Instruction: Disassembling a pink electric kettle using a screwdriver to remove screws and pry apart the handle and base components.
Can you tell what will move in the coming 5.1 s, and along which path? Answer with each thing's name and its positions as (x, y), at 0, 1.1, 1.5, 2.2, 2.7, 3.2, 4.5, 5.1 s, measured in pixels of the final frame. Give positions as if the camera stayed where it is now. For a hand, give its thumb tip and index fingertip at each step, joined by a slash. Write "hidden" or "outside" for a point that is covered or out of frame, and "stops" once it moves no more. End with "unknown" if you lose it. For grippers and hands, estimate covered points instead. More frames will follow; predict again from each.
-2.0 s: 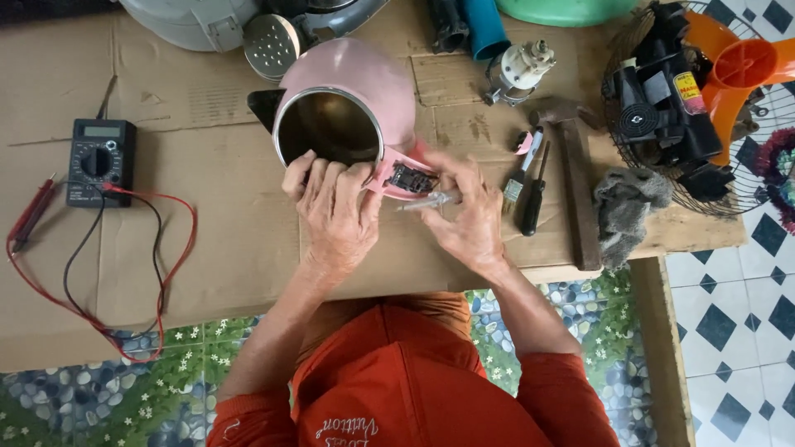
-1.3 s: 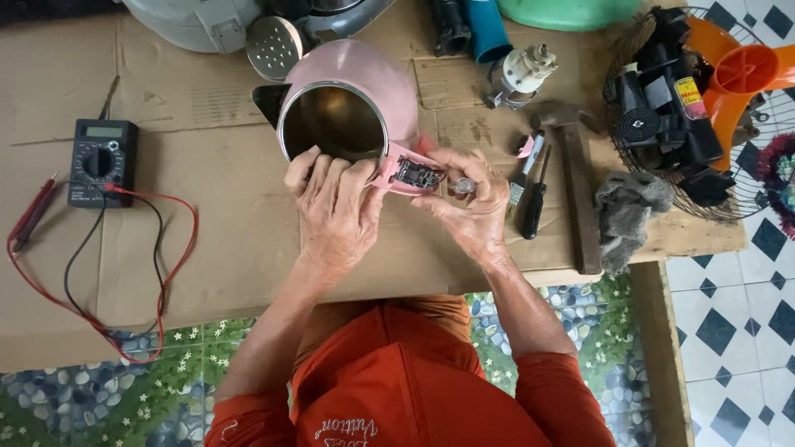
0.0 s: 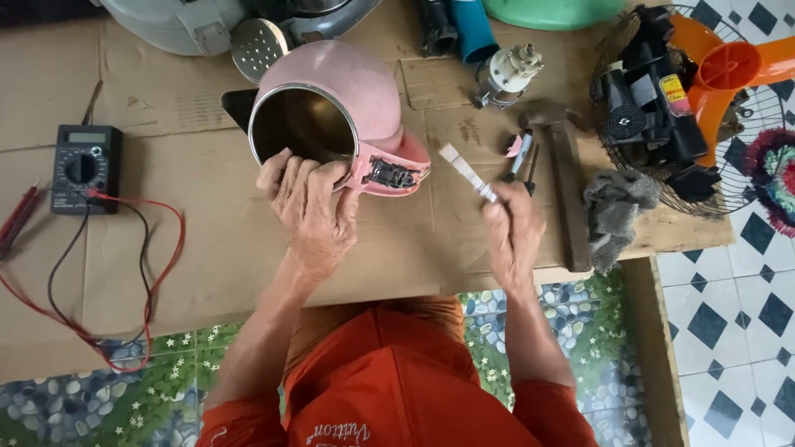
clear-handled screwdriver: (482, 189) (431, 220) (432, 217) (432, 222) (438, 225) (438, 220) stops
right hand: (493, 204)/(483, 193) (439, 234)/(442, 214) (443, 232)/(445, 216) (439, 237)/(446, 220) (444, 240)/(444, 216) (444, 226)/(451, 211) stops

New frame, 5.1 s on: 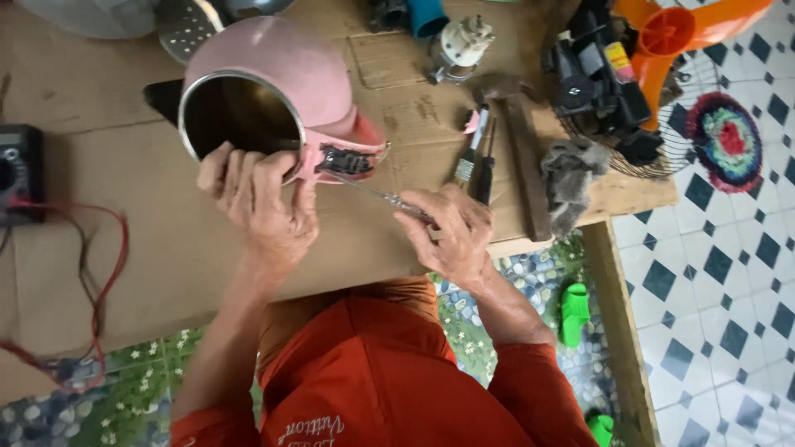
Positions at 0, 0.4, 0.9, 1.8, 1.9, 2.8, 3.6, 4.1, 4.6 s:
clear-handled screwdriver: (393, 199) (391, 200) (389, 202) (381, 206) stops
pink kettle handle with switch: (347, 159) (338, 165) (343, 163) (339, 166) (338, 164) stops
left hand: (321, 182)/(299, 168) (308, 188)/(293, 170) (315, 181)/(297, 170) (311, 183)/(290, 171) (310, 182)/(290, 172) (305, 187)/(288, 173) (301, 181)/(283, 173) (294, 182)/(280, 171) (305, 180)/(284, 172)
right hand: (399, 209)/(401, 192) (397, 211)/(403, 197) (392, 209)/(402, 194) (385, 215)/(390, 196) (383, 215)/(389, 197) (386, 217)/(392, 194) (376, 209)/(387, 197) (373, 230)/(384, 196) (385, 213)/(386, 197)

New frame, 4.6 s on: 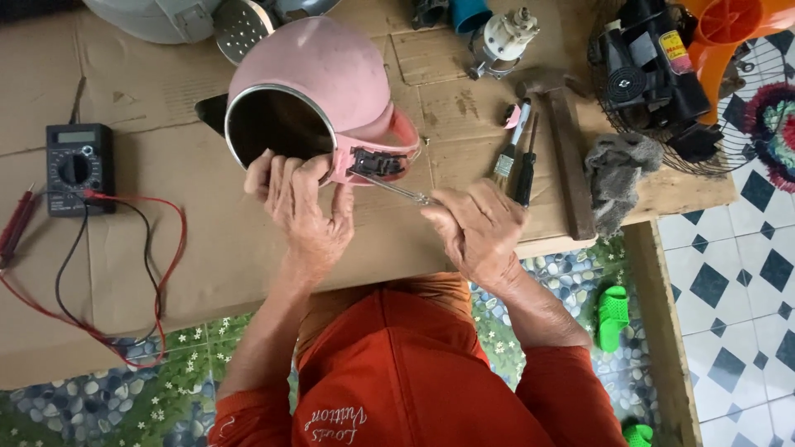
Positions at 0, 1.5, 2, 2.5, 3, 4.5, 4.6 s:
left hand: (354, 177)/(333, 169) (347, 175)/(333, 173) (339, 176)/(332, 175) stops
right hand: (428, 210)/(429, 195) (409, 216)/(422, 197) (420, 211)/(425, 189) (419, 200)/(424, 183) (413, 203)/(422, 185) (406, 205)/(408, 191) (406, 206)/(408, 193)

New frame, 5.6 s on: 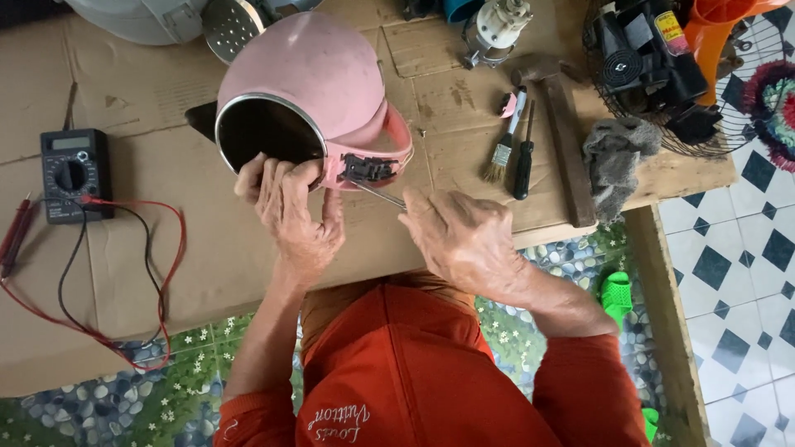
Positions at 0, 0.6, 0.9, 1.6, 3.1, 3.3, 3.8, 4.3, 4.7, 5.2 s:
pink electric kettle: (301, 96) (308, 91) (311, 89) (308, 90) (314, 94) (315, 93) (316, 93) (318, 94) (317, 89) (318, 81)
clear-handled screwdriver: (400, 204) (413, 191) (415, 191) (421, 163) (447, 169) (440, 173) (439, 180) (428, 190) (425, 187) (425, 175)
pink kettle handle with switch: (370, 166) (380, 162) (385, 158) (378, 164) (412, 163) (403, 166) (401, 172) (394, 183) (390, 178) (396, 172)
left hand: (331, 170)/(325, 175) (344, 167)/(340, 172) (352, 167)/(344, 165) (345, 179)/(337, 162) (352, 178)/(344, 166) (353, 178)/(345, 164) (355, 178)/(350, 167) (357, 178)/(351, 166) (358, 172)/(347, 154) (356, 154)/(348, 139)
right hand: (409, 216)/(404, 192) (427, 193)/(413, 217) (423, 197)/(414, 208) (393, 187)/(406, 148) (418, 183)/(437, 147) (412, 185)/(430, 150) (410, 191)/(428, 156) (402, 195)/(420, 162) (396, 199)/(417, 157) (404, 190)/(421, 148)

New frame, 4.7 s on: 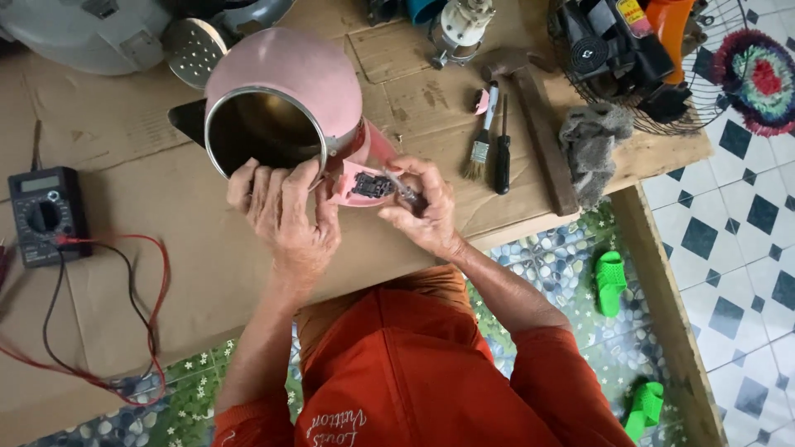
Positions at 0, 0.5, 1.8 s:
pink electric kettle: (282, 103) (282, 95) (241, 63)
clear-handled screwdriver: (405, 190) (404, 178) (364, 221)
left hand: (333, 182)/(321, 166) (329, 165)/(320, 150) (253, 104)/(247, 101)
right hand: (378, 205)/(394, 160) (384, 195)/(397, 152) (361, 219)/(354, 206)

